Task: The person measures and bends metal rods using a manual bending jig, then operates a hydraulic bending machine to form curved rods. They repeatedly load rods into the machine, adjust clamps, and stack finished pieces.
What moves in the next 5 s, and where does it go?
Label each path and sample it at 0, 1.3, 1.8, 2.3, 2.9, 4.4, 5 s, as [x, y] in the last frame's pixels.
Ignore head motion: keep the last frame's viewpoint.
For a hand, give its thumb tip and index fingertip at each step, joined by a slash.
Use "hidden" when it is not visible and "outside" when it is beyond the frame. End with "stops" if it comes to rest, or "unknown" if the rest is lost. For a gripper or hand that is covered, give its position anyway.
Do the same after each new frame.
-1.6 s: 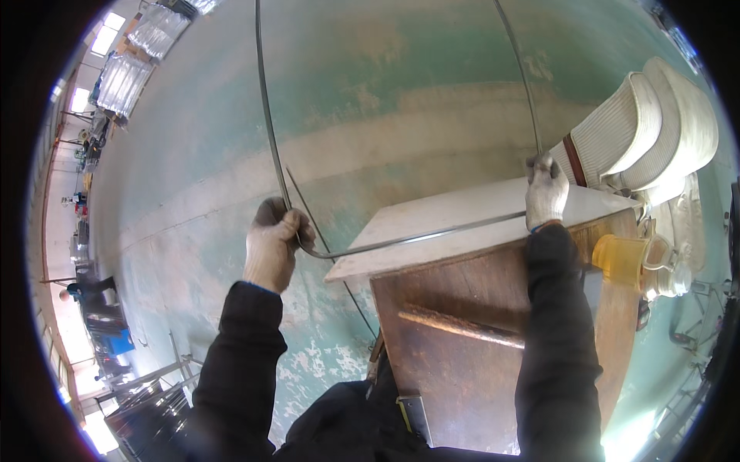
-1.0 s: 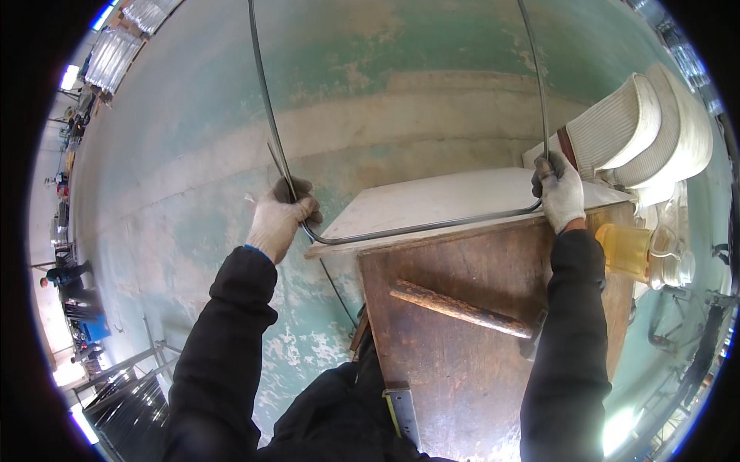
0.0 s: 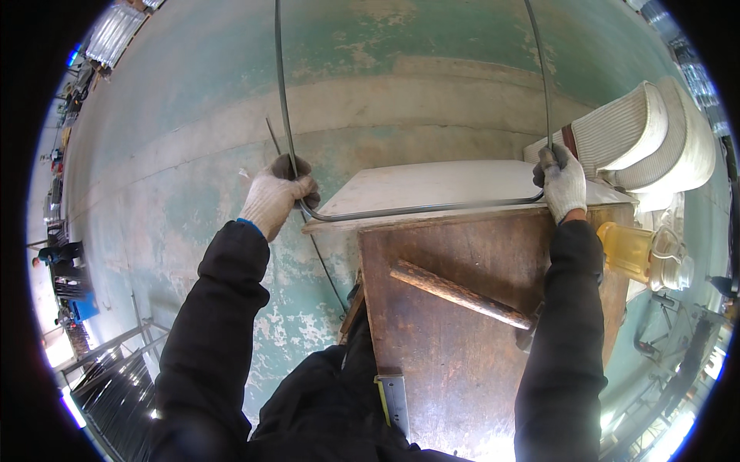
U-shaped bent metal rod: [428, 209] [432, 214] [385, 378] outside outside outside outside
left hand: [310, 178]/[305, 172] [308, 188]/[303, 184] [212, 283]/[207, 262] outside outside outside outside
right hand: [544, 153]/[543, 147] [548, 164]/[544, 154] [565, 356]/[555, 337] outside outside outside outside

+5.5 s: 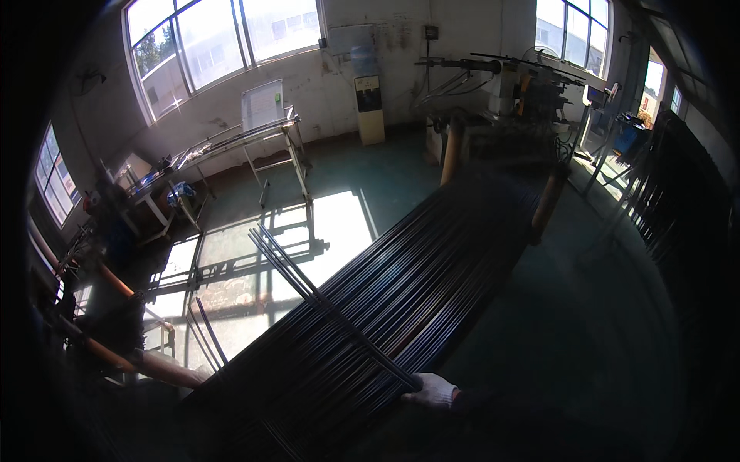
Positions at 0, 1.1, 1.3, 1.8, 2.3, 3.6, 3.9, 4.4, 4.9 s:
bunch of U-shaped metal rods: [353, 333] [650, 159] [646, 153] [615, 144] [610, 122] [634, 124] [625, 128] hidden hidden
left hand: outside [587, 222]/[584, 224] [598, 209]/[595, 213] [593, 195]/[594, 197] [603, 168]/[602, 169] [574, 136]/[575, 137] [575, 142]/[574, 143] [550, 127]/[549, 127] [540, 133]/[540, 134]
right hand: [402, 396]/[406, 387] [678, 165]/[662, 160] [669, 150]/[655, 145] [628, 145]/[625, 145] [610, 115]/[612, 120] [634, 130]/[634, 129] [635, 121]/[637, 120] [574, 76]/[574, 75] [526, 59]/[525, 58]

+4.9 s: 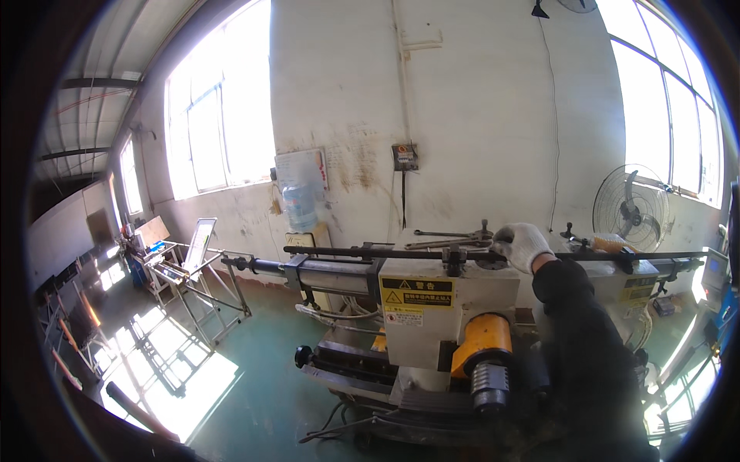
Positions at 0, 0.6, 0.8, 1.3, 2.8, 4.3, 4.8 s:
long steel hex key: hidden hidden [466, 192] hidden [258, 233] [245, 243] [243, 246]
left hand: outside [314, 455]/[317, 458] [295, 429]/[299, 432] [226, 348]/[229, 350] [253, 247]/[257, 246] [253, 259]/[253, 256] [253, 258]/[251, 255]
right hand: [496, 248]/[499, 242] [476, 246]/[477, 242] [480, 196]/[483, 192] [272, 314]/[267, 311] [238, 255]/[241, 248] [241, 227]/[241, 227] [237, 238]/[239, 232]

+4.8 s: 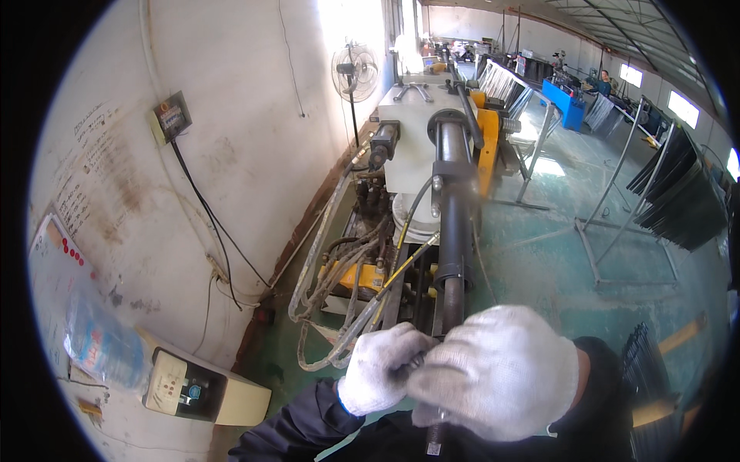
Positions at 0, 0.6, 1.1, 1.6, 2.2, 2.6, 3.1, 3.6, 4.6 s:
long steel hex key: [425, 375] [433, 279] [418, 281] [435, 284] [435, 285] [438, 249] hidden hidden hidden
left hand: [419, 358]/[432, 345] [431, 347]/[432, 333] [430, 347]/[424, 346] [433, 353]/[426, 343] [437, 346]/[435, 338] [465, 270]/[457, 263] [465, 202]/[466, 207] [452, 192]/[450, 190] [430, 239]/[424, 238]
right hand: [430, 395]/[421, 378] [430, 230]/[439, 253] [400, 244]/[436, 264] [427, 279]/[443, 279] [424, 268]/[437, 259] [489, 223]/[481, 217] [459, 217]/[441, 234] [458, 221]/[439, 229] [460, 220]/[435, 239]

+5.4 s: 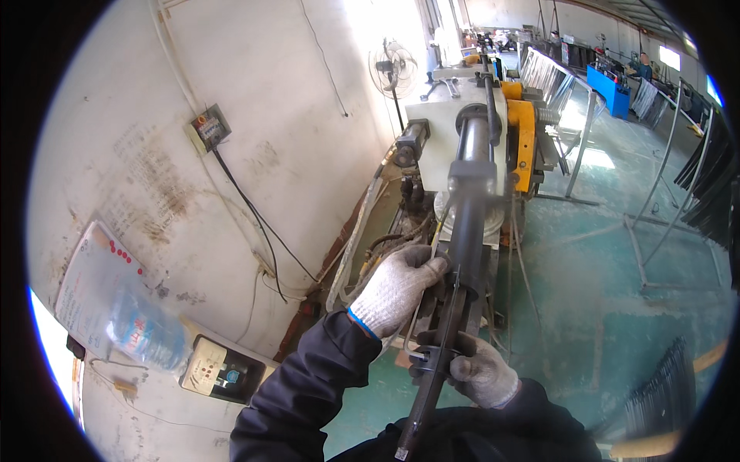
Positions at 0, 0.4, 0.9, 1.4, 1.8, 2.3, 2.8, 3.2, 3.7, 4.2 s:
long steel hex key: [416, 310] [420, 302] [421, 309] [429, 299] [413, 310] [419, 322] [417, 318] [421, 308] [418, 305] [418, 301]
left hand: [445, 259]/[449, 266] [435, 264]/[433, 244] [446, 236]/[446, 235] [454, 228]/[451, 224] [440, 249]/[442, 243] [454, 277]/[458, 276] [440, 265]/[448, 271] [428, 293]/[436, 302] [427, 296]/[432, 309] [419, 325]/[405, 323]
right hand: [464, 362]/[424, 338] [445, 358]/[424, 338] [459, 341]/[425, 338] [467, 333]/[430, 337] [462, 334]/[428, 338] [460, 333]/[428, 340] [456, 356]/[422, 342] [452, 366]/[422, 340] [432, 376]/[417, 338] [441, 381]/[408, 345]

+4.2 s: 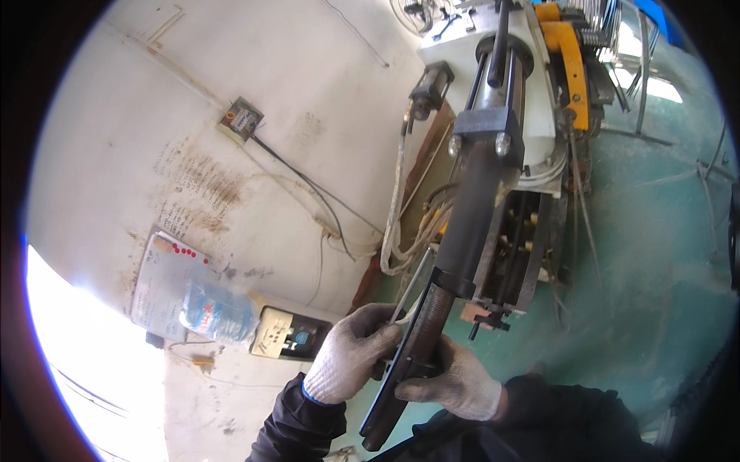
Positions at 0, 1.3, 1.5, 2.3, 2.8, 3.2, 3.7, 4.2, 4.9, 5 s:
long steel hex key: [407, 295] [372, 300] [370, 300] [415, 340] [460, 375] [441, 378] [495, 361] [455, 378] [453, 369] [452, 370]
black stop collar with thin guide rod: [414, 365] [410, 372] [411, 371] [415, 368] [418, 366] [424, 364] [431, 359] [438, 355] stops
left hand: [397, 326]/[397, 315] [352, 329]/[356, 320] [344, 328]/[355, 321] [362, 417]/[372, 374] [383, 340]/[447, 335] [395, 345]/[451, 346] [409, 341]/[450, 349] [418, 334]/[452, 348] stops
right hand: [400, 393]/[396, 340] [412, 394]/[393, 351] [417, 396]/[394, 352] [433, 384]/[405, 358] [471, 388]/[462, 365] [446, 389]/[440, 371] [450, 383]/[435, 375] [446, 388]/[444, 378] [456, 377]/[445, 367] [454, 376]/[446, 367]

